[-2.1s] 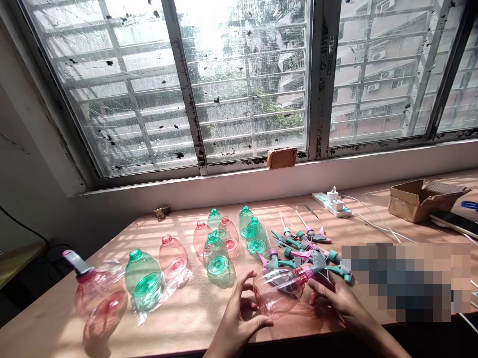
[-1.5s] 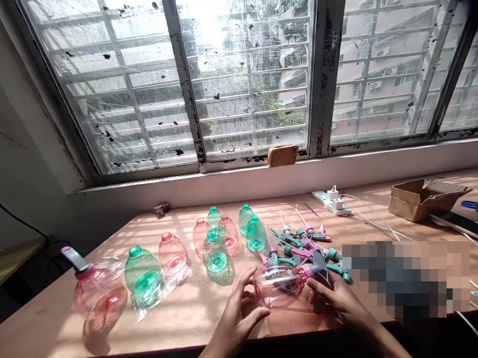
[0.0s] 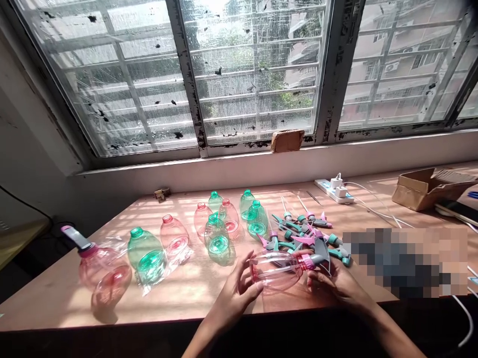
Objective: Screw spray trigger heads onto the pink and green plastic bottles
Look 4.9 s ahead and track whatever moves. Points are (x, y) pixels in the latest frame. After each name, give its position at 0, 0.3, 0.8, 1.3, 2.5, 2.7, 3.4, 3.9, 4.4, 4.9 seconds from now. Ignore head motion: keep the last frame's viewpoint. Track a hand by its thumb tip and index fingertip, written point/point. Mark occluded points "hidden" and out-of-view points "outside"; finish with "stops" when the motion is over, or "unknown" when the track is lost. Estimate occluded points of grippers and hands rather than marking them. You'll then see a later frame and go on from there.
pink and grey spray trigger head: (319, 256) (324, 265) (319, 257) (321, 257) (323, 257) (323, 260) (320, 257) (320, 261) (318, 257) (317, 257)
left hand: (261, 282)/(256, 252) (253, 268)/(259, 256) (268, 298)/(258, 256) (278, 304)/(256, 249) (261, 277)/(258, 256) (255, 272)/(256, 257) (261, 283)/(254, 255) (256, 273)/(251, 252) (249, 269)/(248, 254) (262, 286)/(249, 251)
right hand: (305, 276)/(303, 264) (309, 282)/(303, 274) (306, 276)/(307, 269) (306, 279)/(301, 263) (309, 269)/(307, 266) (309, 275)/(301, 263) (304, 266)/(308, 273) (302, 276)/(306, 273) (307, 265)/(306, 274) (305, 267)/(305, 276)

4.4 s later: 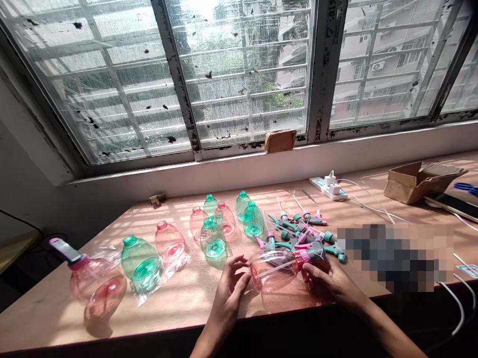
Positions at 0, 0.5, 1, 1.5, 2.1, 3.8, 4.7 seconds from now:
pink plastic bottle: (273, 271) (271, 270) (273, 265) (273, 268) (277, 271) (275, 285) (277, 272)
pink and grey spray trigger head: (314, 256) (312, 256) (313, 252) (312, 252) (315, 250) (320, 258) (310, 247)
left hand: (245, 273)/(245, 257) (259, 289)/(246, 254) (257, 283)/(251, 255) (253, 279)/(253, 258) (262, 288)/(256, 261) (246, 272)/(261, 274) (254, 274)/(259, 263)
right hand: (303, 264)/(303, 274) (300, 266)/(302, 275) (301, 262)/(304, 273) (302, 261)/(302, 270) (309, 257)/(301, 262) (314, 271)/(301, 262) (307, 257)/(304, 263)

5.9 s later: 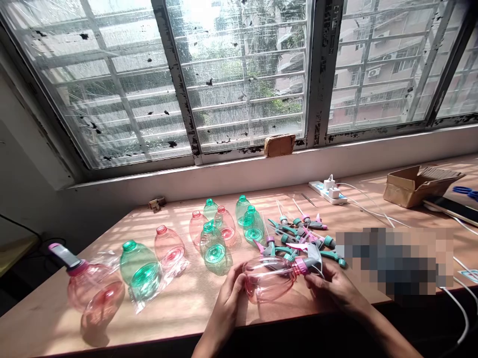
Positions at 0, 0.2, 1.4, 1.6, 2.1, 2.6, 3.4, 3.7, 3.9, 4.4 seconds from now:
left hand: (243, 274)/(249, 264) (258, 293)/(251, 262) (254, 279)/(243, 257) (265, 294)/(247, 256) (262, 303)/(245, 256) (262, 298)/(255, 262) (254, 287)/(251, 260) (267, 309)/(251, 260) (270, 311)/(260, 268) (261, 291)/(253, 259)
right hand: (304, 276)/(304, 280) (306, 266)/(311, 278) (302, 268)/(303, 276) (303, 267)/(303, 274) (303, 265)/(303, 272) (303, 265)/(303, 270) (305, 265)/(307, 274) (305, 265)/(302, 267) (303, 263)/(305, 271) (305, 265)/(300, 264)

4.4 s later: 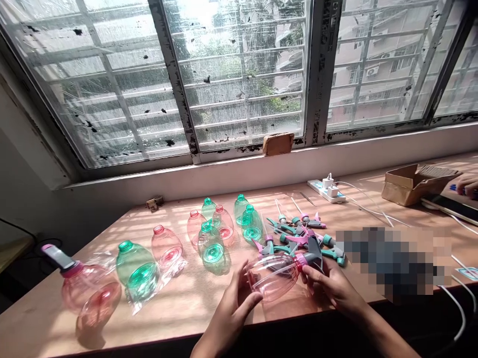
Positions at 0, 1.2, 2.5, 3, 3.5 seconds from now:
pink plastic bottle: (273, 276) (273, 282) (273, 280) (229, 288) (165, 288)
pink and grey spray trigger head: (311, 254) (310, 255) (303, 246) (225, 244) (142, 254)
left hand: (259, 291)/(251, 258) (265, 316)/(253, 264) (269, 310)/(252, 264) (237, 311)/(226, 276) (176, 295)/(144, 281)
right hand: (304, 264)/(299, 263) (302, 267)/(304, 275) (303, 271)/(296, 267) (296, 278)/(286, 274) (295, 278)/(287, 278)

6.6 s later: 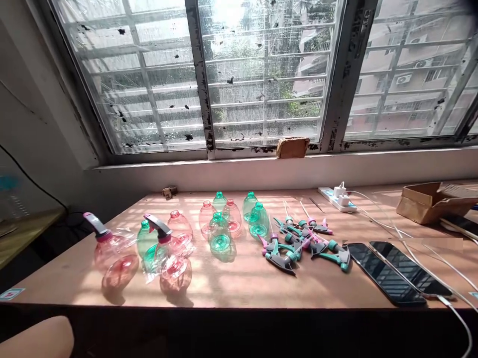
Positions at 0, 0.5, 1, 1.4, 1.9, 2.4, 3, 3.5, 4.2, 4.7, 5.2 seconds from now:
green plastic bottle: (220, 234) (220, 234) (230, 237) (242, 253) (246, 269) (254, 268) (254, 263) (255, 261) stops
green and grey spray trigger head: (282, 262) (282, 262) (287, 252) (326, 242) (311, 249) (294, 255) stops

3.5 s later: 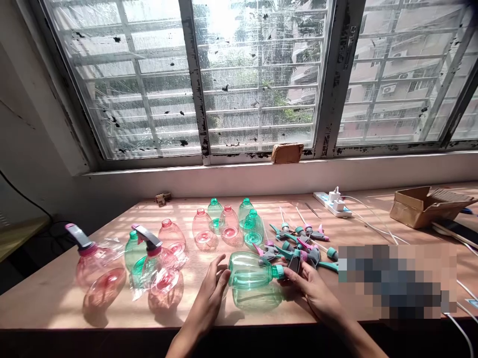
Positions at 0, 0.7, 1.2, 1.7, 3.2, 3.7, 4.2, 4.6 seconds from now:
left hand: (227, 269)/(228, 255) (237, 283)/(235, 267) (233, 282)/(225, 254) (231, 271)/(235, 261) (227, 274)/(231, 257) (230, 278)/(227, 257) (240, 295)/(232, 258) (237, 288)/(231, 256)

